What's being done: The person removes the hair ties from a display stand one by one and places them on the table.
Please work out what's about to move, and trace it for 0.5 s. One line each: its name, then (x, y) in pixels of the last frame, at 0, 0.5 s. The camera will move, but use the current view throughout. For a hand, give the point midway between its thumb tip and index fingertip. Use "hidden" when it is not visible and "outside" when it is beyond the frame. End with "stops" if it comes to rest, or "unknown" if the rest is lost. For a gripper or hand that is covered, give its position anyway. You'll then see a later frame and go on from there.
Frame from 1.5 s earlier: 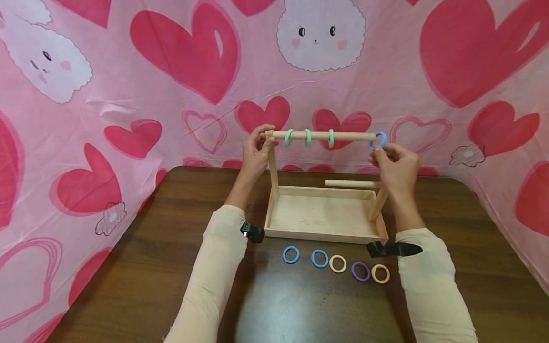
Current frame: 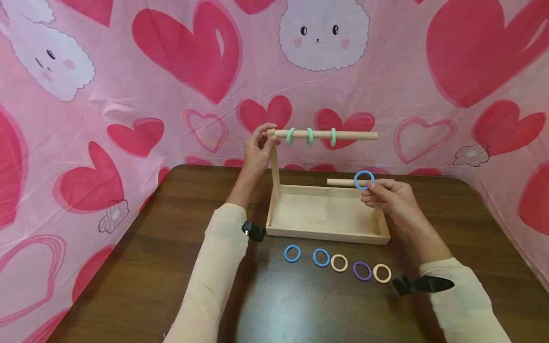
blue hair tie: (364, 180) (336, 202)
right hand: (368, 185) (340, 208)

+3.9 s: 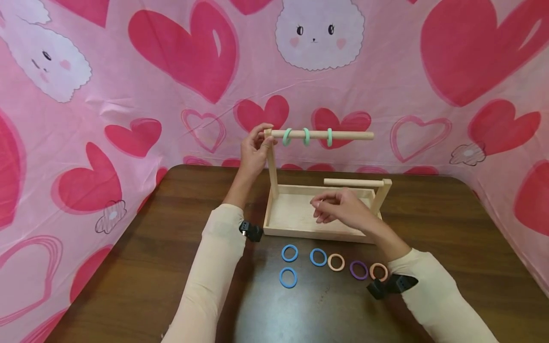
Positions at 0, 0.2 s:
right hand: (313, 206) (326, 180)

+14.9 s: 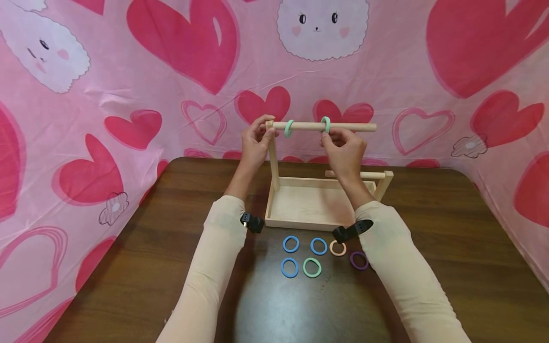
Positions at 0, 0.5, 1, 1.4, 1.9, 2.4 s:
mint green hair tie: (327, 125) (338, 125) (348, 125) (354, 125) (361, 125) (371, 125)
right hand: (325, 130) (336, 129) (345, 129) (351, 129) (356, 128) (367, 129)

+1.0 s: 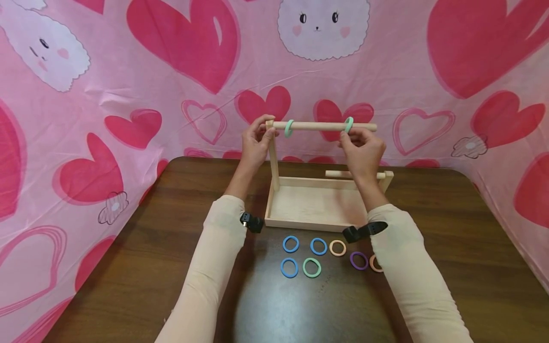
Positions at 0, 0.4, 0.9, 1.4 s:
mint green hair tie: (348, 125) (355, 125) (361, 125) (371, 125)
right hand: (345, 129) (351, 129) (357, 128) (368, 129)

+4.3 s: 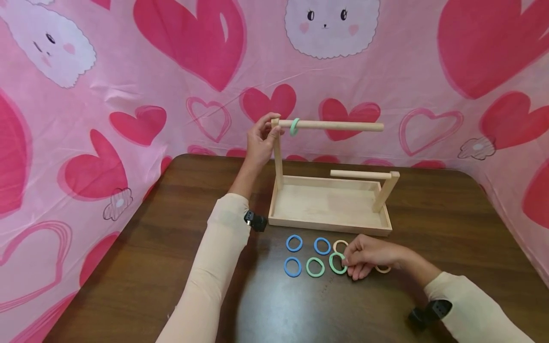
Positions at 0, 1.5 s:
right hand: (347, 270) (326, 188)

